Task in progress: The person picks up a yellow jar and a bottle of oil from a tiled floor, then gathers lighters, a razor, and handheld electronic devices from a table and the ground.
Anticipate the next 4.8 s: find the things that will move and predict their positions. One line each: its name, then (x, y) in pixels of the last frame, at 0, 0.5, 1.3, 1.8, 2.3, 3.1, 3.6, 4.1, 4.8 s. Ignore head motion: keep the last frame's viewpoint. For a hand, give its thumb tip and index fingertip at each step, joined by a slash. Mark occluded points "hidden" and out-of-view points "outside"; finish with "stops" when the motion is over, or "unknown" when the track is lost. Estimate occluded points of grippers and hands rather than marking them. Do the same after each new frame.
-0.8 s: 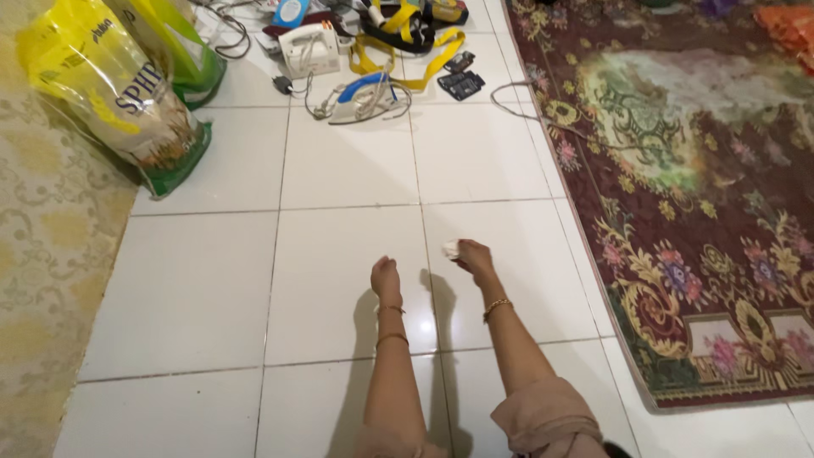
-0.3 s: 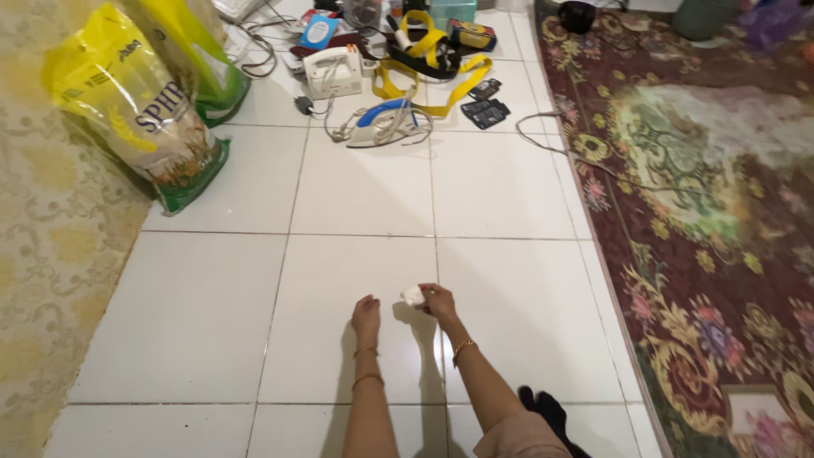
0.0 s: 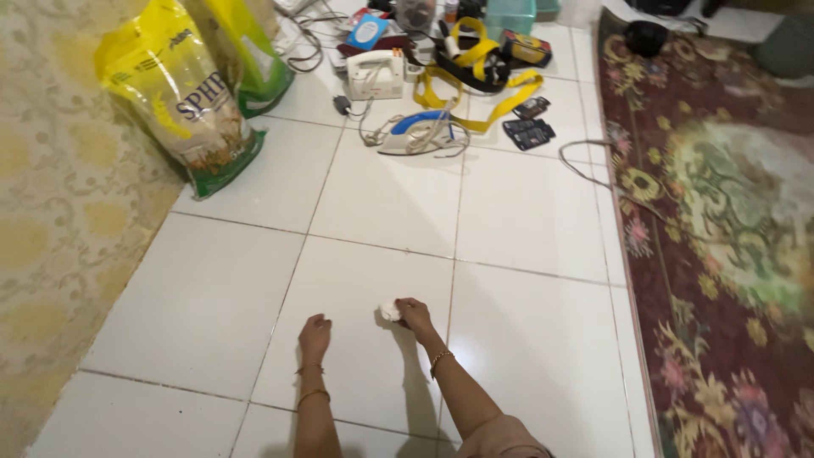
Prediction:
crumpled white tissue: (389, 310) (439, 290) (555, 231) (541, 186) (534, 174) (527, 159) (522, 151) (516, 169) (509, 135)
dark navy bottle-shaped sachet: (520, 130) (520, 130) (520, 130) (520, 130) (520, 130) (513, 116) (484, 133) (491, 157) (479, 134)
dark navy bottle-shaped sachet: (534, 135) (534, 135) (534, 135) (534, 135) (534, 135) (518, 127) (529, 132) (513, 150) (492, 145)
left hand: (330, 317)/(323, 311) (385, 260)/(380, 256) (458, 179)/(453, 173) (438, 164)/(437, 164) (457, 163)/(457, 160) (498, 143)/(499, 131) (494, 156)/(483, 147) (487, 160)/(467, 161) (485, 142)/(480, 144)
right hand: (395, 301)/(393, 302) (445, 279)/(444, 282) (562, 229)/(563, 227) (542, 183)/(547, 183) (533, 174)/(535, 166) (522, 159)/(514, 147) (523, 151)/(532, 153) (522, 164)/(525, 160) (519, 131)/(516, 107)

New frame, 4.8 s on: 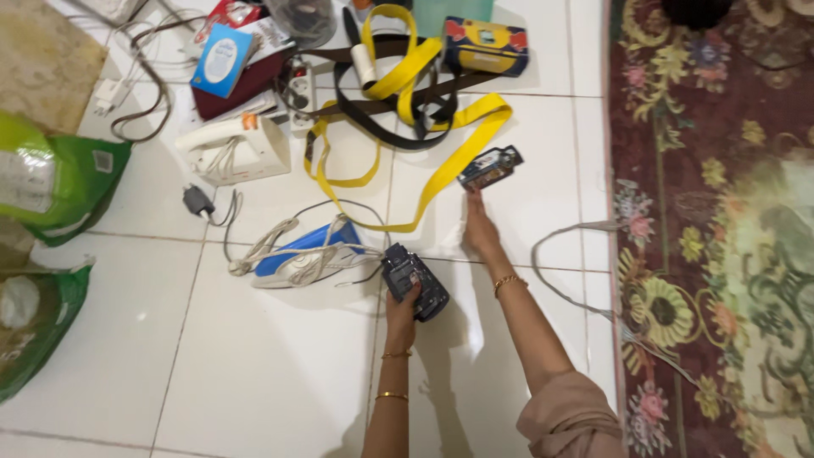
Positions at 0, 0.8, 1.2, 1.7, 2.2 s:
crumpled white tissue: (460, 237) (495, 284) (476, 307) (415, 362) (422, 340)
dark navy bottle-shaped sachet: (407, 276) (409, 277) (388, 284) hidden hidden
black and orange sachet: (490, 168) (462, 264) (460, 282) (397, 328) (418, 338)
left hand: (417, 285)/(412, 276) (410, 284)/(401, 270) (396, 298)/(391, 280) (385, 321)/(405, 312) (390, 330)/(423, 318)
right hand: (475, 231)/(472, 191) (497, 264)/(490, 263) (461, 300)/(482, 288) (412, 355)/(415, 347) (421, 328)/(436, 305)

